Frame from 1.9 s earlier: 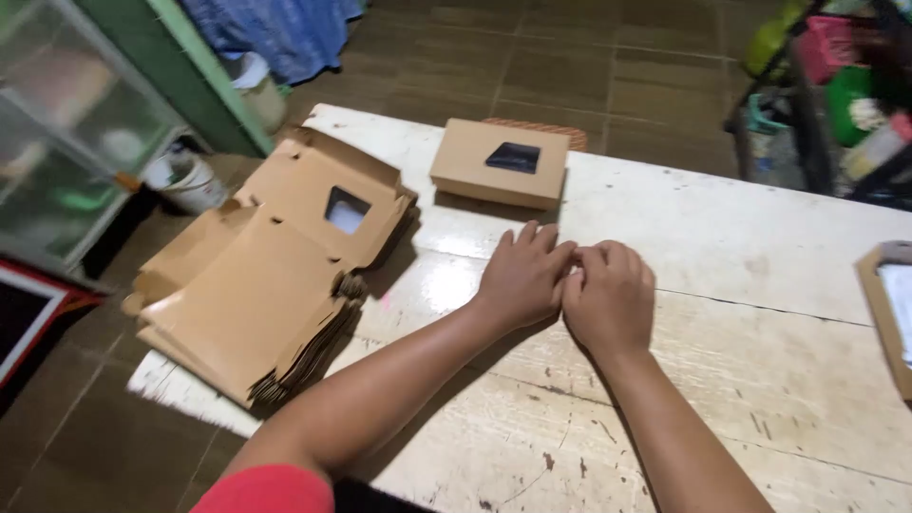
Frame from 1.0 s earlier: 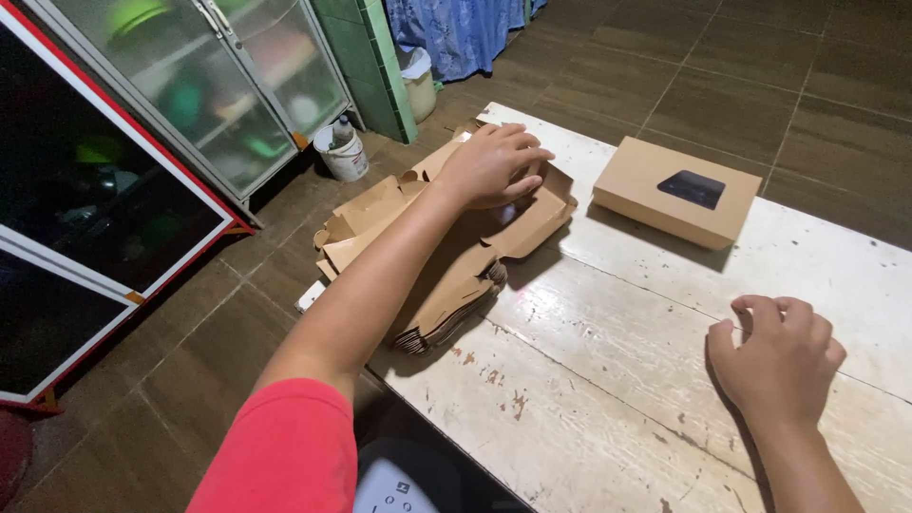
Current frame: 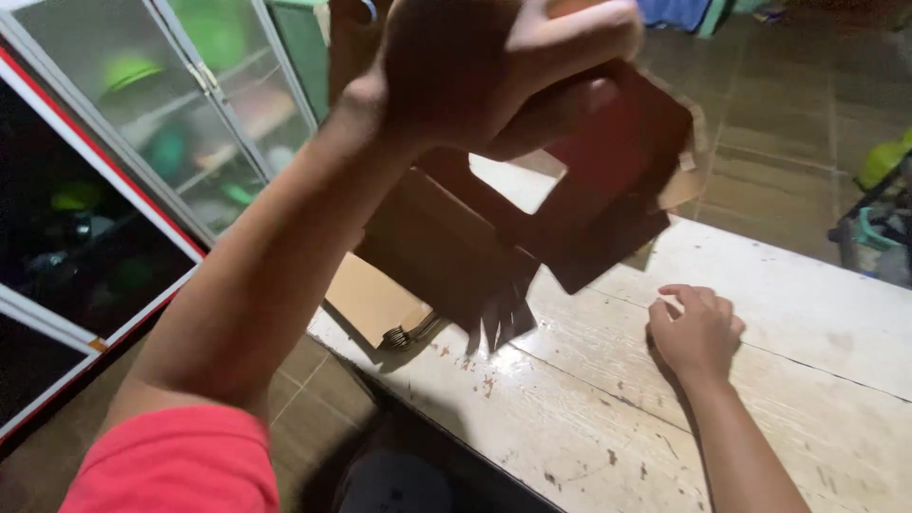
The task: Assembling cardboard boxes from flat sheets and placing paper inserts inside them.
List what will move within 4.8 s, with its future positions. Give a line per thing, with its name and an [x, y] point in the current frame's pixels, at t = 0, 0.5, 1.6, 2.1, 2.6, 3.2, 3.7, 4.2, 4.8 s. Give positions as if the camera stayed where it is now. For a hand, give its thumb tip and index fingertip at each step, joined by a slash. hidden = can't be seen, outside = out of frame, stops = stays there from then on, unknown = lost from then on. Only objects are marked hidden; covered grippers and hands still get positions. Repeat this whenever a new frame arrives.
flat brown cardboard box blank with window: [484, 214] [756, 385] [607, 382] [606, 375] [606, 370] [601, 372] [601, 377] [633, 391] [644, 388]
left hand: [617, 72]/[583, 63] [625, 197]/[666, 155] [663, 411]/[700, 363] [676, 396]/[698, 360] [685, 380]/[692, 354] [680, 367]/[684, 352] [671, 365]/[690, 345] [655, 358]/[665, 326] [660, 347]/[672, 327]
right hand: [663, 308]/[657, 300] [826, 311]/[815, 309] [756, 354]/[735, 324] [749, 342]/[740, 319] [714, 362]/[734, 377] [710, 374]/[727, 388] [738, 377]/[740, 360] [784, 377]/[772, 346] [732, 351]/[744, 372]

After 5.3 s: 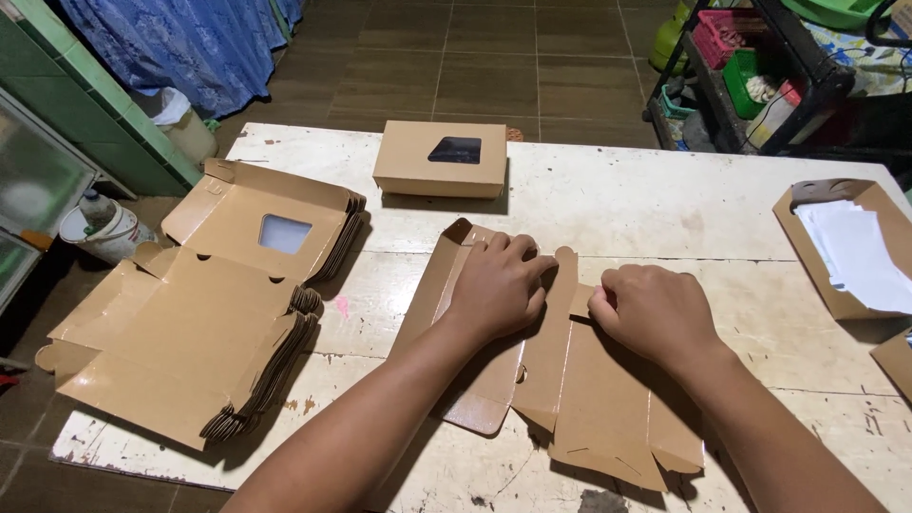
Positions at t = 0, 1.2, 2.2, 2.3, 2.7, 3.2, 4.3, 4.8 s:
left hand: [537, 289]/[549, 266] [544, 280]/[529, 244] [560, 299]/[559, 272] [563, 302]/[560, 274] [563, 314]/[562, 289] [559, 315]/[564, 295] [552, 287]/[544, 267] [554, 294]/[552, 284]
right hand: [603, 290]/[616, 307] [617, 287]/[613, 255] [591, 310]/[597, 293] [590, 321]/[587, 305] [596, 330]/[585, 324] [571, 343]/[583, 328] [613, 293]/[614, 276] [623, 274]/[609, 260]

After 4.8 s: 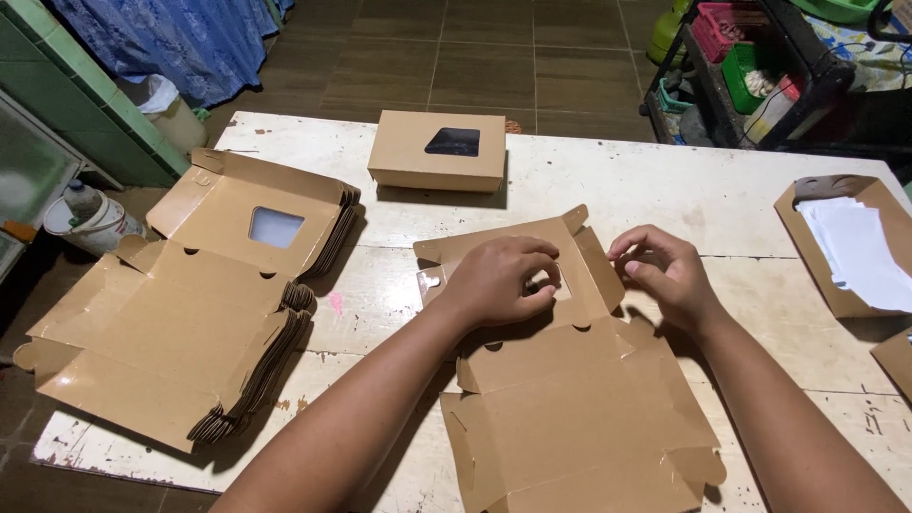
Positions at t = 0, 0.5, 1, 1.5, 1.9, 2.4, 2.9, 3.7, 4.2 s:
flat brown cardboard box blank with window: [556, 363] [545, 370] [546, 371] [547, 368] [541, 375] [555, 375] [552, 384] stops
left hand: [551, 292]/[549, 282] [549, 275]/[550, 268] [549, 277]/[549, 269] [548, 275]/[549, 269] [554, 289]/[558, 281] [557, 319]/[567, 281] [565, 319]/[569, 296] stops
right hand: [621, 273]/[607, 257] [592, 292]/[579, 290] [584, 288]/[578, 296] [575, 294]/[570, 274] [608, 265]/[609, 241] [619, 271]/[623, 238] [607, 261]/[602, 260] [593, 270]/[594, 265] [592, 275]/[593, 260]

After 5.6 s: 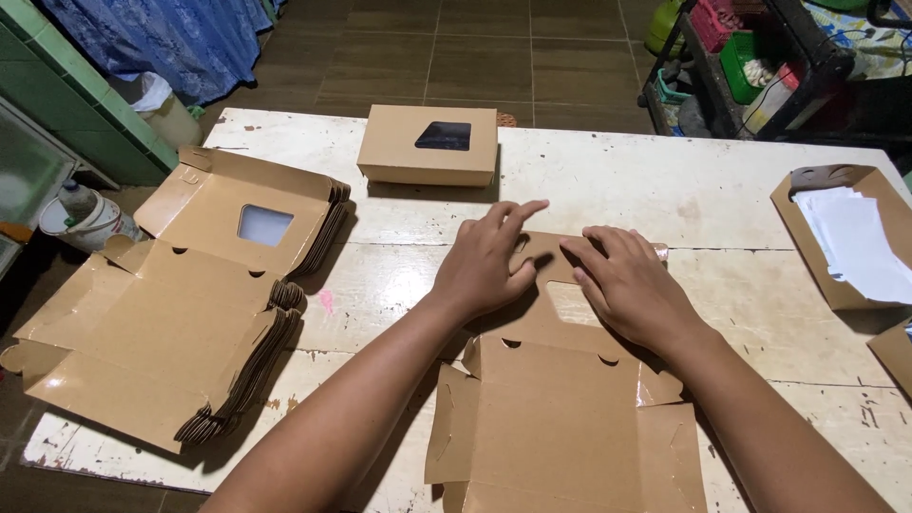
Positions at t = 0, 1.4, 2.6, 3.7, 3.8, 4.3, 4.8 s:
left hand: [527, 267]/[542, 200] [491, 242]/[518, 205] [524, 251]/[512, 263] [523, 248]/[515, 261] [525, 246]/[518, 258] [515, 241]/[517, 213] [525, 254]/[540, 233]
right hand: [579, 269]/[567, 248] [569, 275]/[567, 250] [565, 286]/[567, 284] [569, 294]/[560, 278] [574, 289]/[565, 270] [600, 268]/[594, 253] [588, 267]/[589, 249]

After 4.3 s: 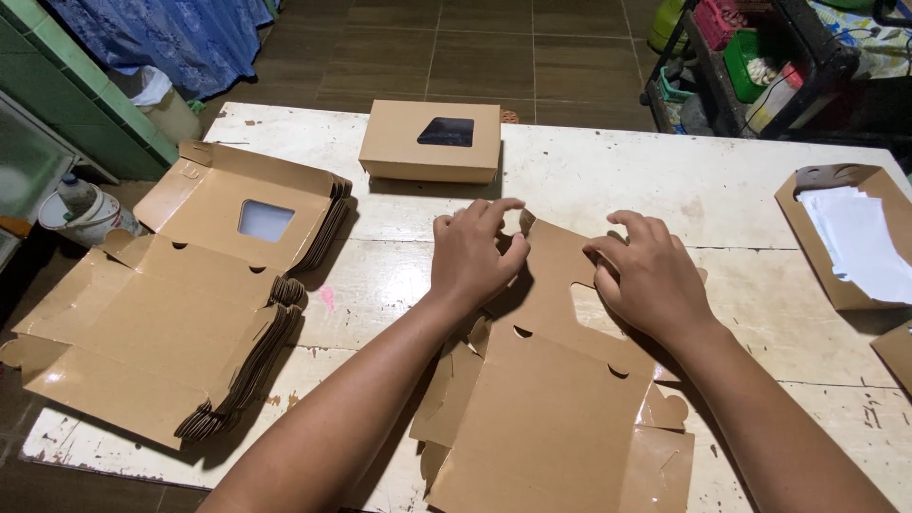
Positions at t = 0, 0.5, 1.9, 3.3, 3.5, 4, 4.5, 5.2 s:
flat brown cardboard box blank with window: [559, 375] [557, 374] [558, 376] [561, 344] [568, 337] [572, 331] stops
left hand: [517, 239]/[519, 210] [527, 252]/[543, 231] [530, 279]/[565, 245] [522, 278]/[500, 280] [533, 289]/[512, 279] [551, 289]/[533, 269] [544, 273]/[547, 248] [520, 249]/[519, 205]
right hand: [602, 266]/[596, 251] [591, 265]/[592, 247] [591, 266]/[592, 247] [542, 329]/[555, 269] [549, 316]/[568, 259] [562, 289]/[587, 258] [559, 287]/[591, 260] [564, 300]/[563, 267]

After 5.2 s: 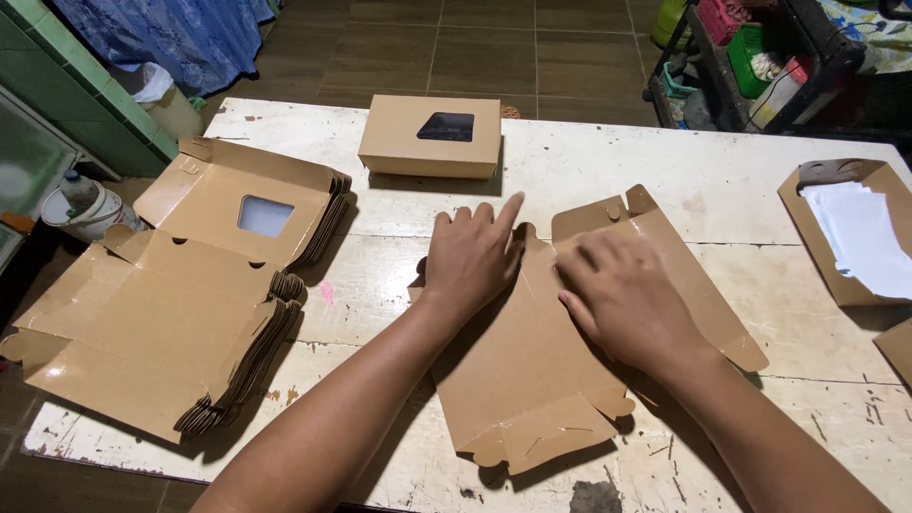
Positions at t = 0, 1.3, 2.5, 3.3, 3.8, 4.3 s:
flat brown cardboard box blank with window: [577, 328] [606, 316] [607, 314] [623, 317] stops
left hand: [519, 244]/[518, 200] [540, 298]/[552, 285] [511, 235]/[517, 218] [521, 241]/[533, 210] [490, 267]/[503, 268] [488, 237]/[507, 208]
right hand: [562, 296]/[561, 262] [581, 282]/[591, 281] [570, 294]/[576, 265] [549, 340]/[573, 259] [546, 337]/[573, 257] [551, 344]/[571, 255]

